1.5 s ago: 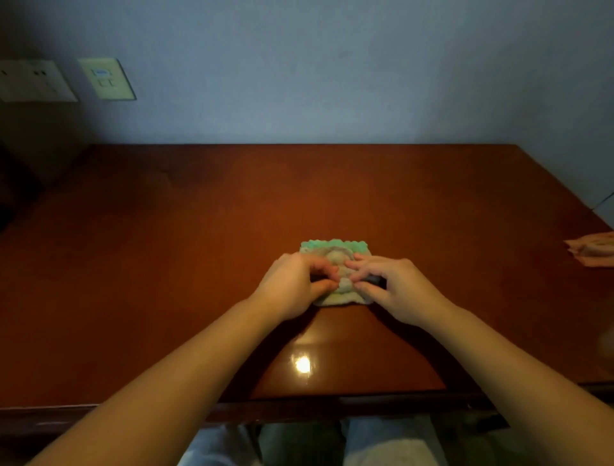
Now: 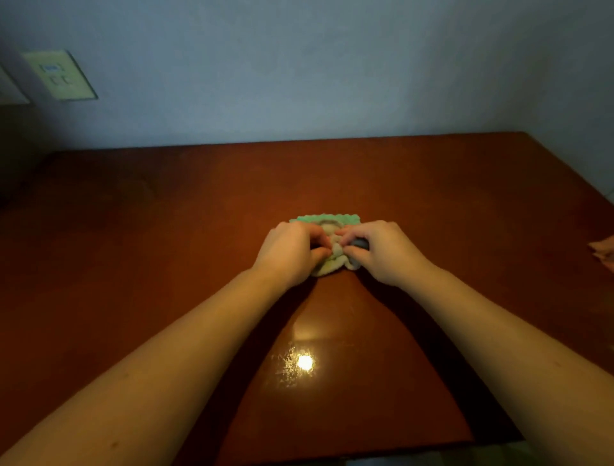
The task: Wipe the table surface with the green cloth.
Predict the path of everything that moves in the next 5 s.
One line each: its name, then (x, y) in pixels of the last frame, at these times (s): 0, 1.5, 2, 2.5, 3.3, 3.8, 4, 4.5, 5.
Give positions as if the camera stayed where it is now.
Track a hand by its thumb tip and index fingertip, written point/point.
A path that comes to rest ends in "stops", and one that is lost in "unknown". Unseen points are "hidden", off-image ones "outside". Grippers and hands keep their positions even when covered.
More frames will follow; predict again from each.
folded green cloth: (329, 245) (327, 231) (328, 219) (329, 201) (328, 185) (326, 181) (326, 184) (325, 175) (323, 162)
left hand: (332, 249)/(330, 246) (317, 244)/(327, 235) (322, 228)/(327, 223) (324, 208)/(326, 205) (323, 192)/(324, 188) (324, 185)/(324, 182) (322, 190)/(322, 186) (320, 180)/(320, 177) (323, 167)/(323, 164)
right hand: (343, 249)/(335, 245) (348, 250)/(349, 248) (342, 231)/(343, 228) (339, 210)/(340, 207) (336, 193)/(338, 189) (331, 188)/(336, 181) (333, 195)/(338, 187) (336, 187)/(337, 179) (329, 171)/(334, 165)

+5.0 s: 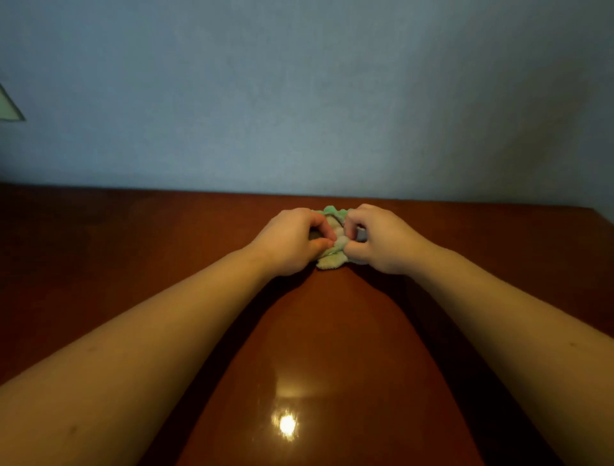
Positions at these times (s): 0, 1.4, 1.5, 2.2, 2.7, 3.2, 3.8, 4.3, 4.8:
folded green cloth: (335, 236) (374, 209) (378, 210) (392, 222) (394, 219) (395, 224) (396, 246) (398, 245) (400, 263)
left hand: (334, 244)/(335, 240) (367, 214)/(367, 212) (373, 215)/(372, 214) (384, 226)/(385, 226) (387, 224)/(388, 223) (387, 226)/(385, 225) (389, 250)/(392, 249) (390, 250)/(392, 249) (389, 267)/(390, 264)
right hand: (342, 249)/(350, 242) (381, 219)/(386, 214) (386, 222)/(391, 217) (404, 234)/(405, 226) (407, 222)/(403, 218) (409, 230)/(408, 225) (415, 255)/(411, 251) (416, 253)/(410, 250) (415, 270)/(409, 267)

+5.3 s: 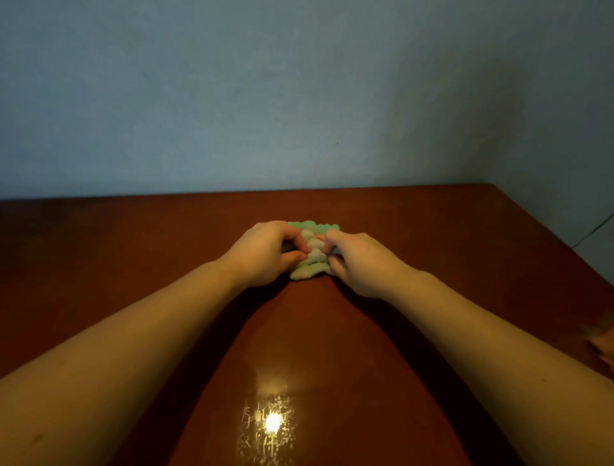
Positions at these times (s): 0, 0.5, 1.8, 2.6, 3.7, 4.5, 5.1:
folded green cloth: (314, 250) (315, 248) (324, 256) (330, 276) (330, 318) (327, 325) (334, 311)
left hand: (306, 255)/(308, 252) (308, 254)/(311, 252) (321, 260)/(323, 259) (326, 282)/(329, 278) (323, 329)/(325, 323) (335, 339)/(339, 311) (342, 320)/(348, 303)
right hand: (330, 256)/(327, 254) (328, 256)/(327, 253) (338, 264)/(335, 260) (341, 286)/(341, 279) (351, 313)/(340, 300) (348, 329)/(331, 297) (345, 313)/(337, 280)

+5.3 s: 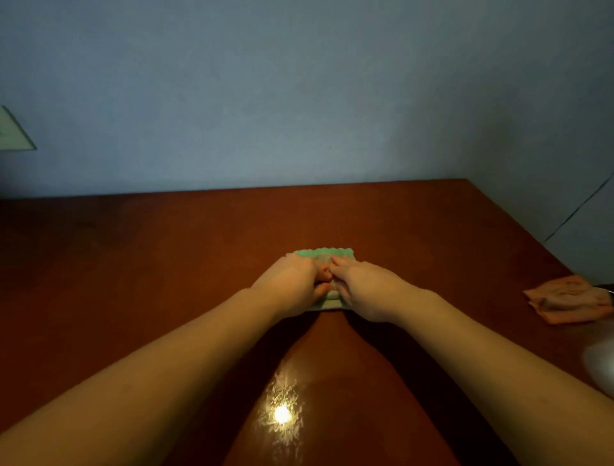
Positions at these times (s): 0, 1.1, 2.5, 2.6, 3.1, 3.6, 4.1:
folded green cloth: (326, 279) (325, 292) (325, 361) (326, 347) (327, 356) (329, 357) (336, 403)
left hand: (329, 283)/(331, 279) (329, 299)/(333, 284) (330, 372)/(341, 344) (334, 356)/(343, 328) (334, 364)/(343, 335) (332, 363)/(344, 337) (335, 411)/(350, 378)
right hand: (334, 279)/(328, 257) (335, 295)/(333, 267) (343, 368)/(334, 323) (345, 353)/(335, 311) (343, 358)/(335, 318) (346, 358)/(336, 317) (356, 419)/(342, 382)

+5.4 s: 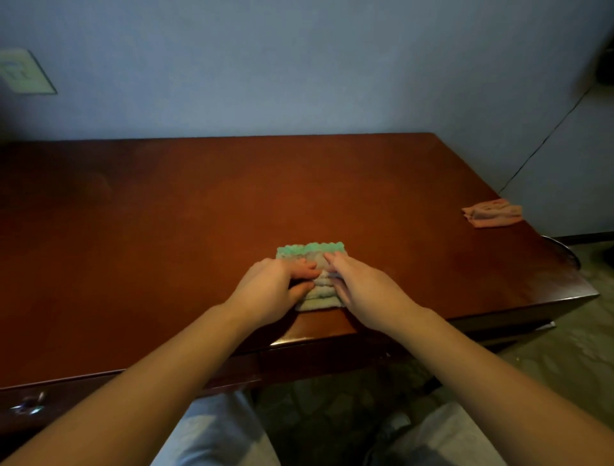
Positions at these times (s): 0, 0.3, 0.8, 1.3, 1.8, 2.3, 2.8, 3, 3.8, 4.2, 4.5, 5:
folded green cloth: (315, 277) (314, 285) (314, 295) (328, 317) (347, 316) (367, 303) (372, 300) (372, 289) (366, 279) (364, 278) (363, 282) (359, 269)
left hand: (313, 284)/(321, 266) (317, 291)/(324, 274) (315, 304)/(322, 282) (330, 324)/(340, 299) (352, 321)/(360, 297) (376, 306)/(386, 285) (379, 305)/(389, 284) (378, 293)/(386, 274) (374, 291)/(382, 276) (371, 286)/(382, 273) (368, 293)/(383, 279) (365, 278)/(378, 268)
right hand: (332, 278)/(323, 253) (332, 286)/(325, 277) (333, 291)/(324, 265) (352, 321)/(338, 300) (369, 316)/(356, 295) (390, 305)/(382, 292) (395, 307)/(389, 298) (391, 292)/(387, 286) (385, 290)/(375, 270) (383, 285)/(377, 272) (382, 294)/(372, 271) (374, 277)/(369, 264)

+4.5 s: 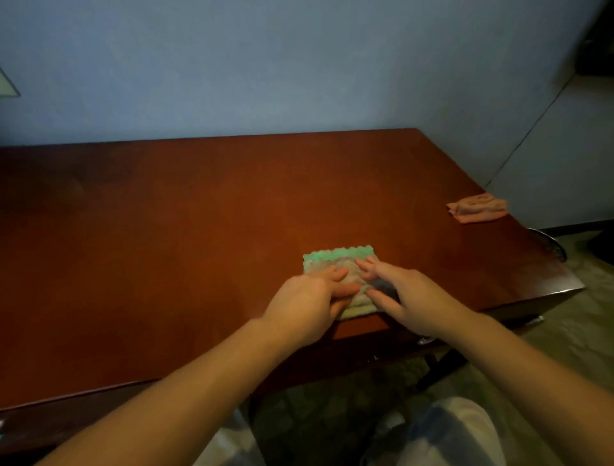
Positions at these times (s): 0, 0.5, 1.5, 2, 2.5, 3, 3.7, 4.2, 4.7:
folded green cloth: (345, 282) (342, 269) (336, 256) (335, 265) (332, 262) (334, 264) (330, 241) (325, 238) (328, 243)
left hand: (350, 293)/(365, 278) (348, 278)/(361, 267) (343, 264)/(351, 250) (342, 269)/(352, 258) (336, 269)/(345, 257) (338, 266)/(345, 257) (335, 243)/(340, 239) (331, 241)/(335, 236) (334, 244)/(339, 241)
right hand: (365, 294)/(355, 270) (357, 276)/(352, 263) (357, 263)/(346, 250) (355, 274)/(343, 260) (350, 269)/(340, 257) (348, 269)/(339, 257) (344, 245)/(337, 237) (339, 241)/(332, 235) (343, 247)/(336, 241)

